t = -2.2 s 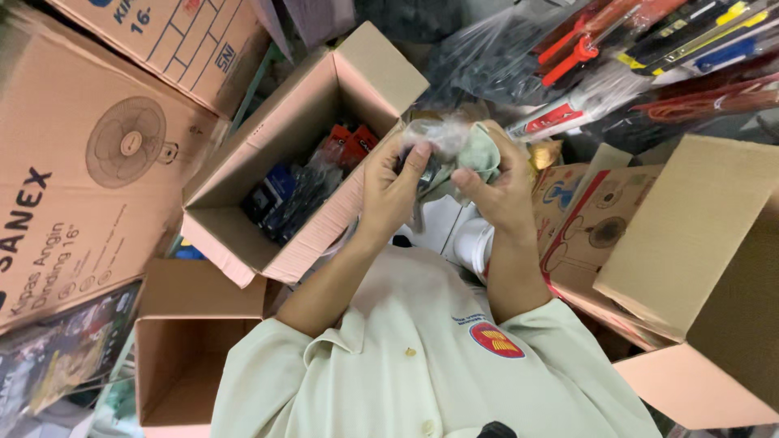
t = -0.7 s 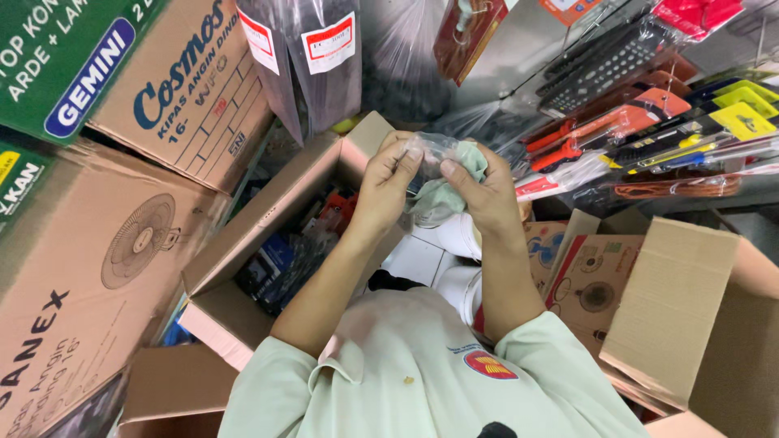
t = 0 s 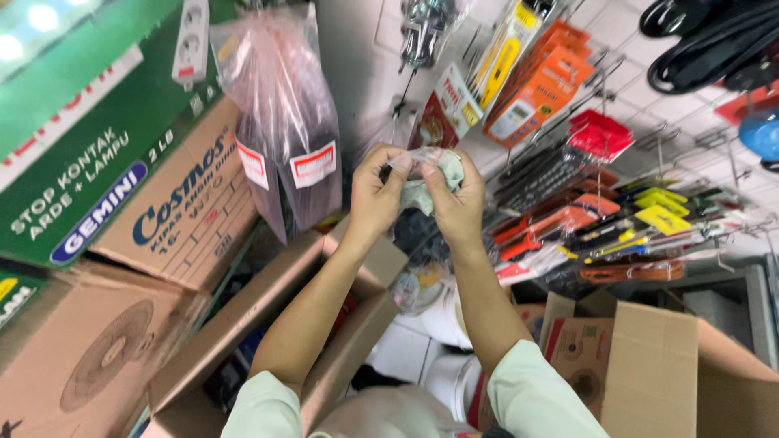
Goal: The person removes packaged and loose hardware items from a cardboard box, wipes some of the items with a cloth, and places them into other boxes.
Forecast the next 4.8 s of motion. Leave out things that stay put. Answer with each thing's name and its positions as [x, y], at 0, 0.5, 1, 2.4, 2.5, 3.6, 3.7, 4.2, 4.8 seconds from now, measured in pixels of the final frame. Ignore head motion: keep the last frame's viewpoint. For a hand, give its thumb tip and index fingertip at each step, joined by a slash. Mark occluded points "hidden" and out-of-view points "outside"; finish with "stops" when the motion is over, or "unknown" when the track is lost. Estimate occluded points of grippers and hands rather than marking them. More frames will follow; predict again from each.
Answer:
pale green cloth: [436, 180] [400, 129] [400, 106] [380, 315] [378, 327] [368, 320] [368, 320] [367, 319] [317, 371]
clear bag with black cable: [416, 170] [388, 89] [383, 86] [378, 171] [378, 171] hidden hidden hidden hidden
clear bag with black cable and blue plug: hidden hidden hidden hidden hidden [312, 328] [311, 331] [291, 342] [307, 349]
clear bag with dark cable: hidden hidden hidden hidden hidden hidden hidden [271, 342] [299, 332]
left hand: [408, 160]/[408, 161] [380, 56]/[383, 62] [385, 41]/[386, 49] [371, 334]/[360, 311] [352, 354]/[346, 335] [304, 343]/[302, 336] [305, 346]/[302, 340] [282, 360]/[279, 356] [291, 355]/[287, 345]
right hand: [428, 167]/[432, 157] [400, 113]/[407, 86] [394, 91]/[407, 49] [367, 304]/[360, 299] [367, 316]/[362, 313] [360, 321]/[355, 314] [360, 320]/[355, 314] [359, 318]/[354, 312] [300, 373]/[302, 349]

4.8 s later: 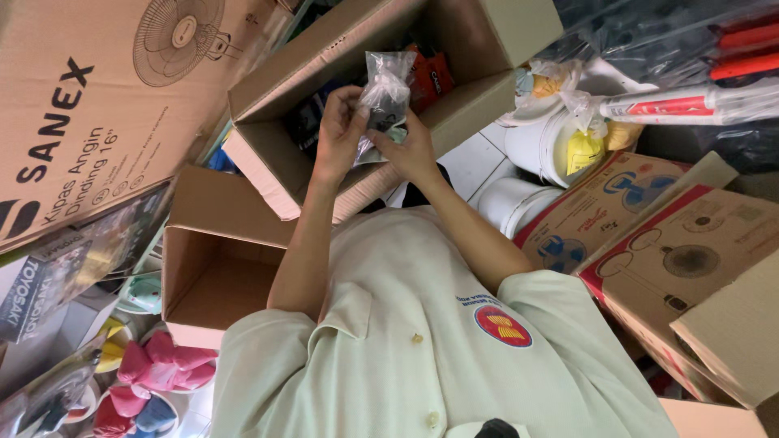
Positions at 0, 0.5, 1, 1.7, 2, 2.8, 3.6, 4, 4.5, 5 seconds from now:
pale green cloth: [389, 140] [395, 142] [423, 144] [415, 167] [446, 131] [504, 115] [454, 174] [460, 146] [428, 164] [469, 155]
clear bag with black cable and blue plug: [385, 109] [387, 118] [418, 114] [401, 132] [408, 105] [416, 138] [421, 180] [424, 160] [434, 151] [443, 142]
clear bag with dark cable: [387, 73] [359, 82] [365, 106] [364, 122] [363, 136] stops
left hand: [366, 108]/[364, 94] [366, 106]/[369, 93] [366, 119]/[354, 112] [392, 97]/[400, 102] [402, 115]/[408, 116] [403, 132]/[408, 133] [428, 152]/[433, 154] [429, 169]/[430, 146] [440, 164]/[448, 159] [438, 156]/[437, 150]
right hand: [370, 133]/[379, 107] [389, 128]/[393, 104] [425, 120]/[425, 108] [405, 156]/[406, 132] [443, 146]/[458, 114] [496, 107]/[503, 84] [445, 183]/[449, 135] [452, 132]/[461, 129] [447, 145]/[463, 133] [448, 166]/[453, 143]

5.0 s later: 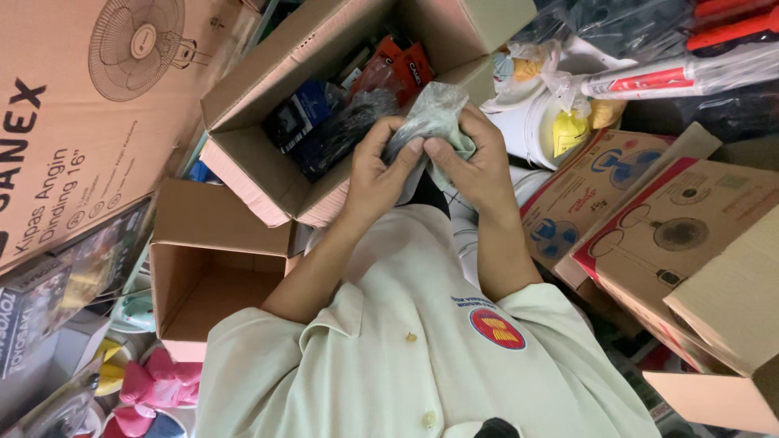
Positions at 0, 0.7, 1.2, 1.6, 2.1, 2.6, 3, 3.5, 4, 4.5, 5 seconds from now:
pale green cloth: [450, 136] [440, 150] [450, 142] [407, 161] [459, 133] [471, 133] [437, 142] [477, 171] [507, 147] [464, 158] [500, 135]
clear bag with black cable and blue plug: [424, 127] [414, 142] [411, 135] [387, 110] [334, 109] [332, 134] [395, 138] [460, 119] [475, 104] [438, 85] [471, 86]
left hand: [420, 142]/[418, 135] [409, 139]/[413, 137] [406, 136]/[409, 134] [379, 111]/[384, 111] [296, 97]/[303, 95] [278, 112]/[278, 109] [388, 121]/[388, 117] [452, 126]/[450, 123] [464, 131]/[451, 88] [433, 94]/[444, 84] [468, 85]/[472, 87]
right hand: [430, 149]/[433, 127] [427, 145]/[423, 126] [449, 133]/[446, 122] [388, 152]/[415, 137] [440, 134]/[456, 113] [461, 133]/[469, 109] [447, 153]/[444, 105] [464, 147]/[477, 114] [498, 114]/[506, 115] [444, 127]/[447, 90] [487, 90]/[494, 86]

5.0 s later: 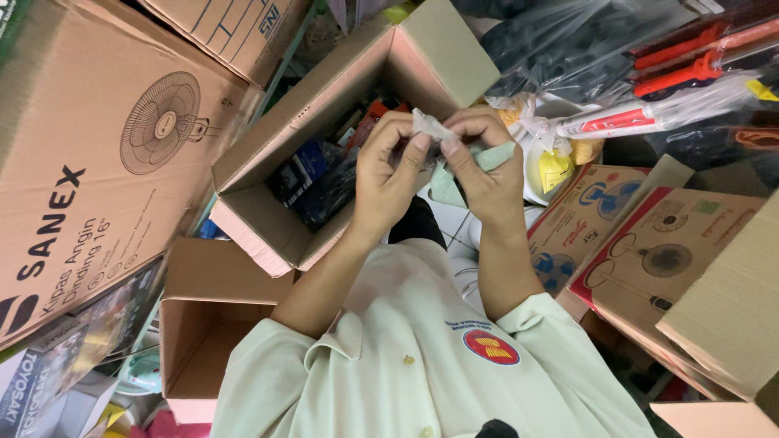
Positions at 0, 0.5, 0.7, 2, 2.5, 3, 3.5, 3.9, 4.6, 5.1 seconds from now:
pale green cloth: [460, 178] [492, 136] [504, 108] outside outside outside outside outside outside outside
clear bag with black cable and blue plug: [428, 136] [450, 99] [461, 74] outside outside outside outside outside outside outside
left hand: [426, 137]/[430, 137] [453, 88]/[457, 97] [469, 58]/[468, 69] outside outside outside outside outside outside outside
right hand: [443, 140]/[450, 134] [479, 100]/[494, 90] [493, 73]/[507, 66] outside outside outside outside outside outside outside

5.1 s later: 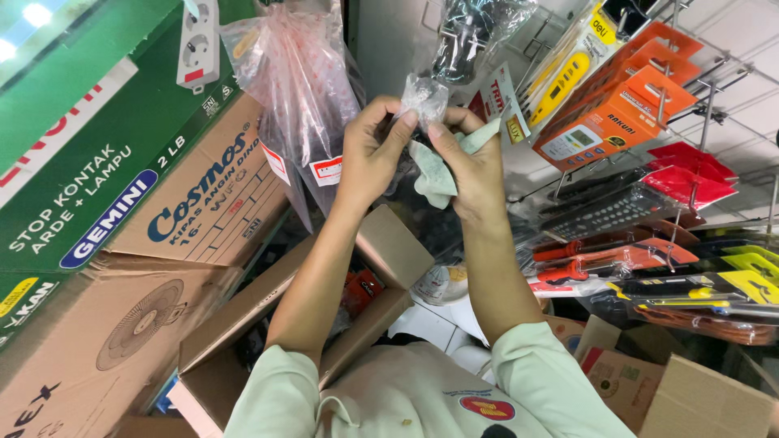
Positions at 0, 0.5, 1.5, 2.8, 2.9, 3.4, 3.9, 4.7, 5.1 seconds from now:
pale green cloth: [441, 168] [442, 185] [437, 178] [442, 161] [431, 199] [367, 333] [362, 360] [365, 350] [364, 350]
clear bag with black cable and blue plug: [422, 112] [425, 130] [433, 124] [414, 118] [411, 138] [411, 138] hidden hidden hidden
clear bag with dark cable: hidden hidden hidden hidden hidden [306, 362] [306, 362] [331, 323] [313, 342]
left hand: [414, 117]/[413, 119] [413, 140]/[410, 144] [418, 128]/[415, 132] [407, 148]/[399, 123] [400, 199]/[396, 174] [345, 315]/[344, 300] [315, 391]/[302, 374] [325, 333]/[323, 317] [296, 348]/[292, 328]
right hand: [433, 128]/[433, 120] [437, 145]/[421, 128] [438, 141]/[426, 126] [430, 138]/[442, 119] [421, 180]/[425, 163] [364, 336]/[353, 316] [364, 360]/[355, 350] [368, 349]/[365, 338] [364, 345]/[363, 339]

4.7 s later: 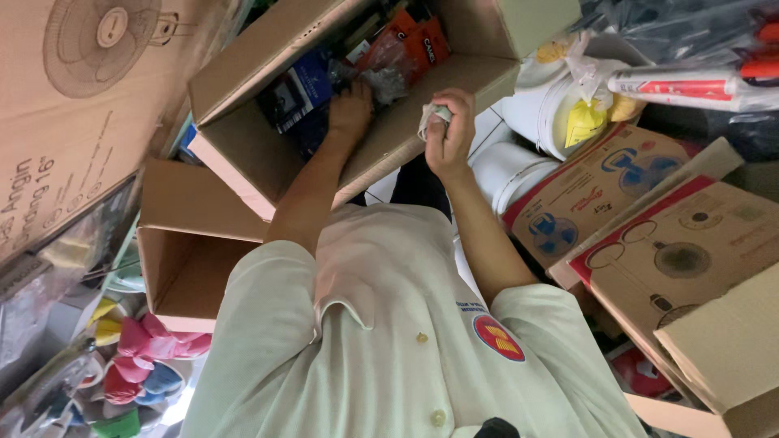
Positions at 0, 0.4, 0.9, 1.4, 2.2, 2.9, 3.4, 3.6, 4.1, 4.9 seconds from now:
pale green cloth: [433, 118] [434, 116] [386, 173] [364, 227] [322, 252] [392, 229] [374, 281] [388, 200] [400, 200] [353, 251]
clear bag with dark cable: [375, 85] [358, 93] [330, 177] [323, 237] [306, 268] [320, 270] [326, 254] [325, 261] [310, 273] [293, 269]
left hand: [363, 100]/[361, 78] [330, 102]/[327, 73] [323, 165]/[341, 140] [332, 201]/[341, 196] [352, 234]/[359, 223] [327, 231]/[340, 228] [329, 226]/[345, 216] [328, 228]/[344, 218] [296, 218]/[319, 213] [276, 223]/[299, 225]
right hand: [437, 117]/[438, 100] [436, 108]/[435, 101] [370, 193]/[376, 142] [361, 189]/[362, 197] [314, 243]/[323, 224] [364, 219]/[388, 213] [366, 277]/[393, 265] [372, 191]/[390, 184] [379, 196]/[398, 193] [355, 248]/[369, 253]

